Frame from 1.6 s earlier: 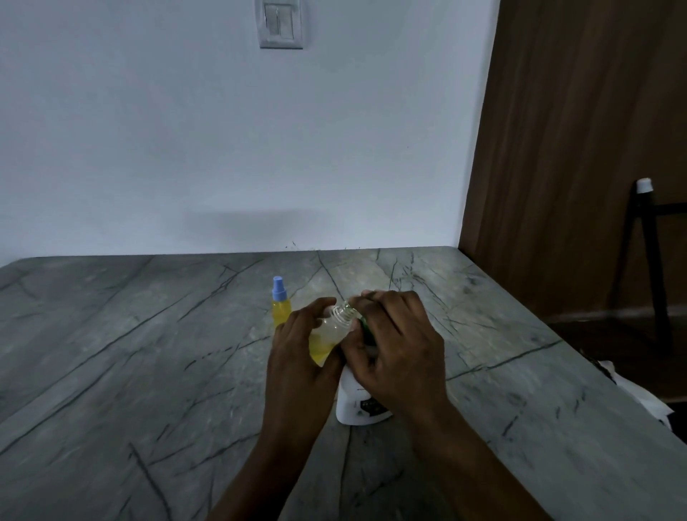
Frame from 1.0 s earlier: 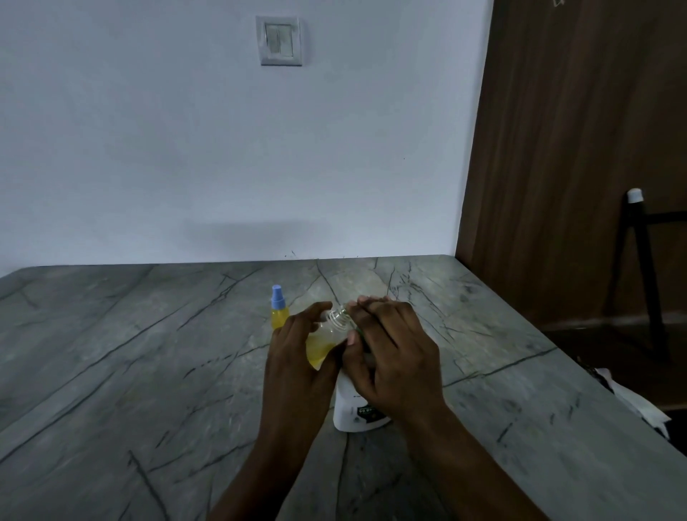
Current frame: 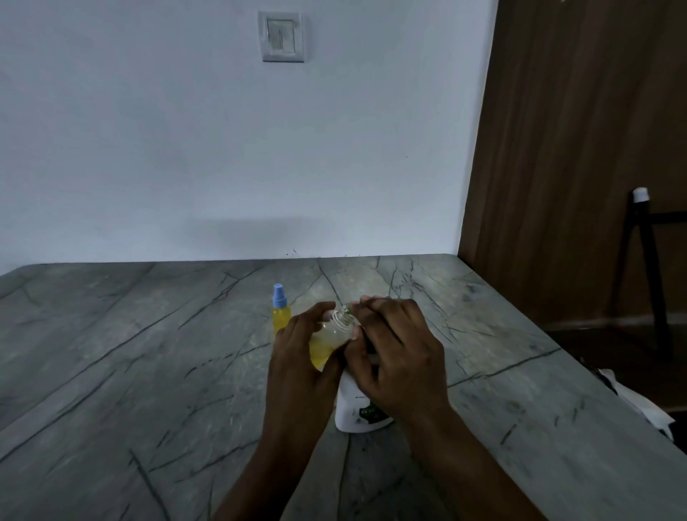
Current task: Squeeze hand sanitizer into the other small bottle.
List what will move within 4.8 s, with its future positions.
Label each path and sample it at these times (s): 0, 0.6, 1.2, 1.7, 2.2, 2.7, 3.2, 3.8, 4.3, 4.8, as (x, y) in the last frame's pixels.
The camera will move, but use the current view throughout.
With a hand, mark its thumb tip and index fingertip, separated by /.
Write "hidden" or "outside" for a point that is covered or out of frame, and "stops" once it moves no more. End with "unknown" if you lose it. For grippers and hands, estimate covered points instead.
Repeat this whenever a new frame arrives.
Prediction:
right hand: (361, 320)/(359, 302) (358, 327)/(358, 310) (359, 323)/(357, 304) (359, 332)/(359, 305) (357, 334)/(357, 315) (359, 325)/(357, 303) (360, 323)/(358, 304) (359, 332)/(357, 313) stops

